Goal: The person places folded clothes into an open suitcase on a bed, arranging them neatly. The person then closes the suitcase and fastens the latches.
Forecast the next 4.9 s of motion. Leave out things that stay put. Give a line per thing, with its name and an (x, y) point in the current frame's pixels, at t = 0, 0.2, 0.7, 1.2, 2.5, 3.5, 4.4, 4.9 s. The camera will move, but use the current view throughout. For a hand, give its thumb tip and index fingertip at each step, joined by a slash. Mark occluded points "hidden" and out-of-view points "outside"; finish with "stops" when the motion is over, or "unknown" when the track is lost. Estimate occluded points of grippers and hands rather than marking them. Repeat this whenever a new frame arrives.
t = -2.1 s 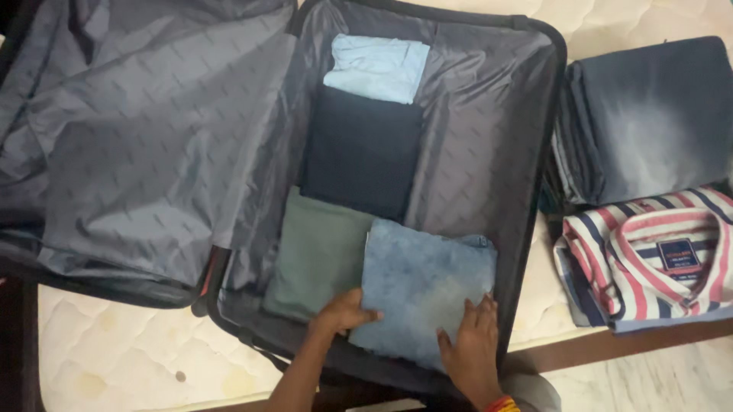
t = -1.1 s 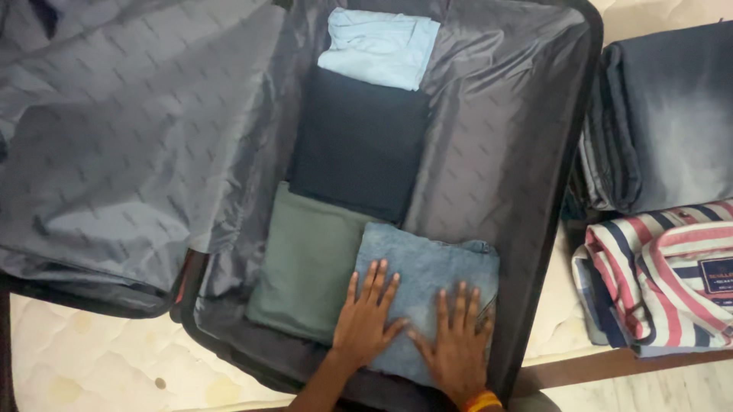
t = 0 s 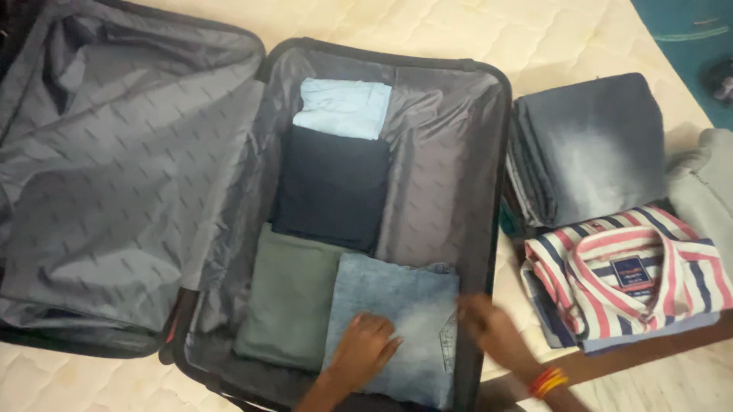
folded dark faded jeans: (590, 151) (590, 151) (597, 149) (595, 141) (536, 133) (445, 232) (407, 256) (412, 237)
left hand: (401, 344)/(390, 336) (438, 307)/(433, 303) (537, 255)/(534, 252) (510, 256)/(513, 251) (571, 218)/(584, 212) (347, 225)/(379, 223) (347, 276)/(342, 254) (364, 244)/(348, 221)
right hand: (465, 320)/(458, 303) (537, 257)/(532, 246) (580, 234)/(581, 205) (620, 171)/(592, 173) (644, 178)/(627, 167) (528, 248)/(539, 182) (457, 247)/(468, 200) (453, 219)/(476, 182)

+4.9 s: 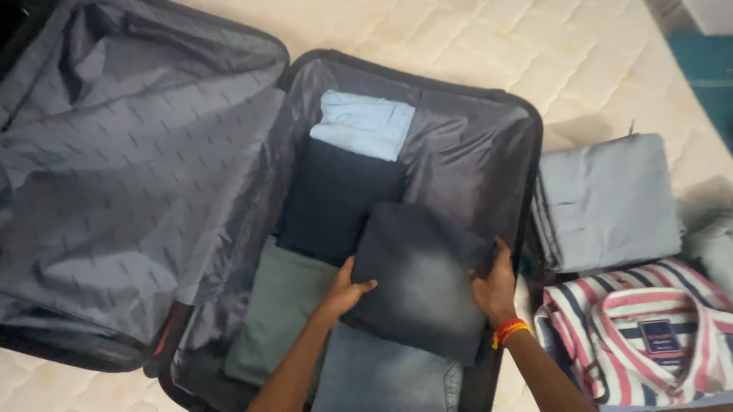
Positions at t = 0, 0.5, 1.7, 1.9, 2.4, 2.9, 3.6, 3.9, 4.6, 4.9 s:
folded dark faded jeans: (424, 280) (430, 261) (422, 240) stops
left hand: (375, 283)/(360, 255) (383, 262)/(365, 236) (407, 248)/(410, 225) (413, 249)/(415, 223) (415, 260)/(409, 224) (404, 262)/(408, 235) (395, 308)/(395, 279) (411, 296)/(401, 274) (538, 259)/(530, 211) (528, 260)/(533, 215)
right hand: (471, 270)/(499, 235) (478, 252)/(496, 224) (404, 274)/(423, 244) (403, 273)/(421, 247) (417, 235)/(438, 213) (403, 277)/(427, 248) (411, 315)/(434, 284) (463, 295)/(476, 272) (574, 260)/(604, 231) (581, 271)/(598, 241)

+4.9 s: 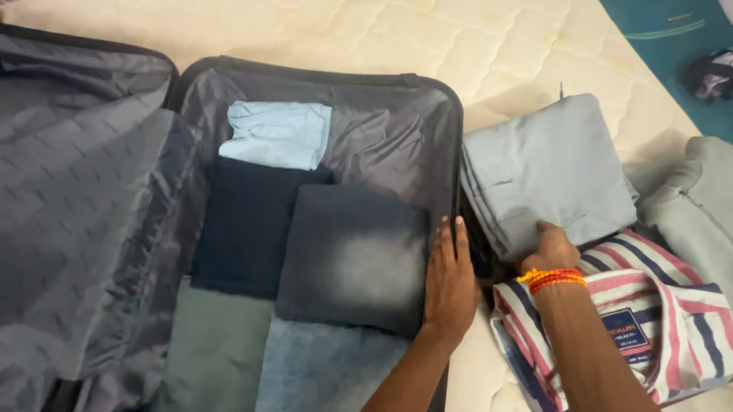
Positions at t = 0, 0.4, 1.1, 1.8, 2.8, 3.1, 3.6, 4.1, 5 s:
folded plain light grey trousers: (547, 174) (559, 161) (499, 167) (337, 357) (337, 405) (326, 410) stops
left hand: (459, 267)/(455, 218) (468, 272)/(456, 220) (465, 189)/(483, 178) (265, 385)/(279, 342) outside/(262, 411) outside/(251, 411) outside/(302, 371) (314, 410)/(302, 367) (450, 333)/(439, 285)
right hand: (526, 260)/(540, 224) (587, 196)/(574, 182) (584, 197)/(561, 183) (380, 408)/(391, 341) outside outside (333, 397)/(366, 356) outside/(349, 404) (533, 255)/(519, 244)

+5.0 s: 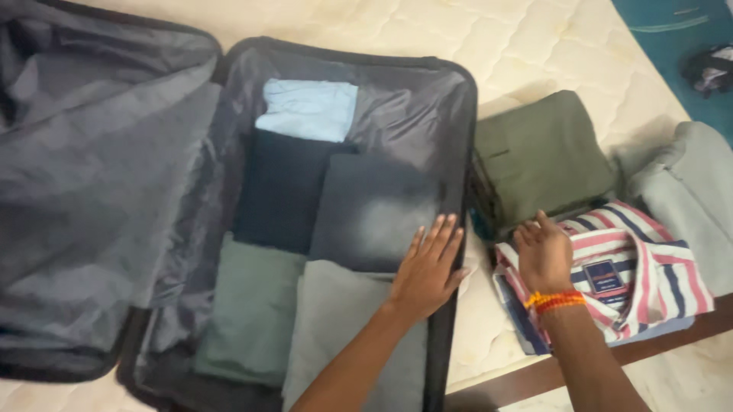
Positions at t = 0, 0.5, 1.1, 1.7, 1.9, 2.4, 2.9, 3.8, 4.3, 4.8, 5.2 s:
folded olive green trousers: (543, 158) (536, 145) (545, 134) (570, 151) (569, 175) (449, 253) (324, 311) (229, 322) (236, 314) (215, 309) (215, 309)
left hand: (470, 272)/(461, 232) (508, 227)/(507, 213) (492, 241)/(490, 231) (518, 169)/(538, 170) (490, 153)/(523, 154) (375, 251)/(388, 240) (251, 330)/(266, 310) (190, 346)/(179, 315) (194, 361)/(182, 324) (189, 347)/(185, 320) (247, 367)/(204, 299)
right hand: (543, 216)/(529, 210) (545, 186)/(532, 193) (556, 152)/(545, 148) (618, 169)/(611, 146) (609, 240)/(622, 217) (511, 272)/(503, 242) (375, 316)/(379, 272) (275, 331)/(293, 283) (201, 361)/(223, 299) (218, 337)/(236, 299) (221, 299)/(252, 259)

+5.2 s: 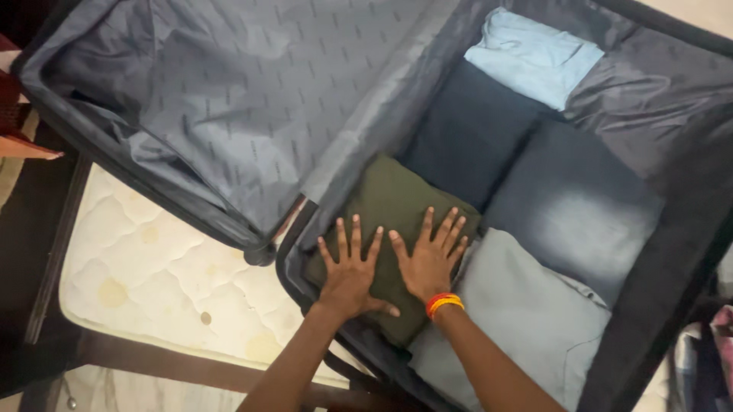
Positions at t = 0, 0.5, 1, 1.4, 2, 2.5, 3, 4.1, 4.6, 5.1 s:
left hand: (397, 317)/(378, 227) (378, 308)/(379, 235) (364, 320)/(378, 242) (382, 321)/(378, 255) (449, 357)/(475, 290) (495, 324)/(492, 278) (671, 288)/(677, 258) outside outside outside
right hand: (391, 235)/(434, 207) (379, 296)/(408, 268) (370, 310)/(399, 275) (405, 303)/(421, 275) (445, 333)/(493, 289) (518, 324)/(538, 304) outside outside outside outside

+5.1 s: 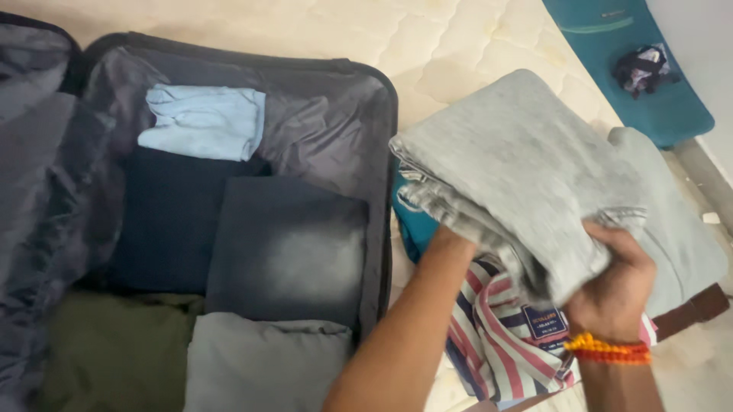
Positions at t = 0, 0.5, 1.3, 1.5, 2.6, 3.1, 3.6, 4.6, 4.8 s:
folded grey stonewashed jeans: (518, 177) (504, 214) (228, 252) (168, 246) (141, 222) (145, 217) stops
left hand: (480, 157)/(504, 150) (408, 186)/(442, 183) (91, 306)/(117, 256) (27, 301)/(53, 248) (66, 258)/(52, 241) (116, 292)/(80, 228) (103, 312)/(101, 271) (338, 286)/(337, 260) (385, 290)/(394, 257)
right hand: (595, 227)/(585, 197) (584, 248)/(568, 225) (244, 278)/(261, 217) (181, 268)/(202, 202) (127, 226)/(145, 182) (117, 289)/(126, 226) (166, 313)/(144, 285) (430, 266)/(430, 259) (454, 255)/(458, 246)

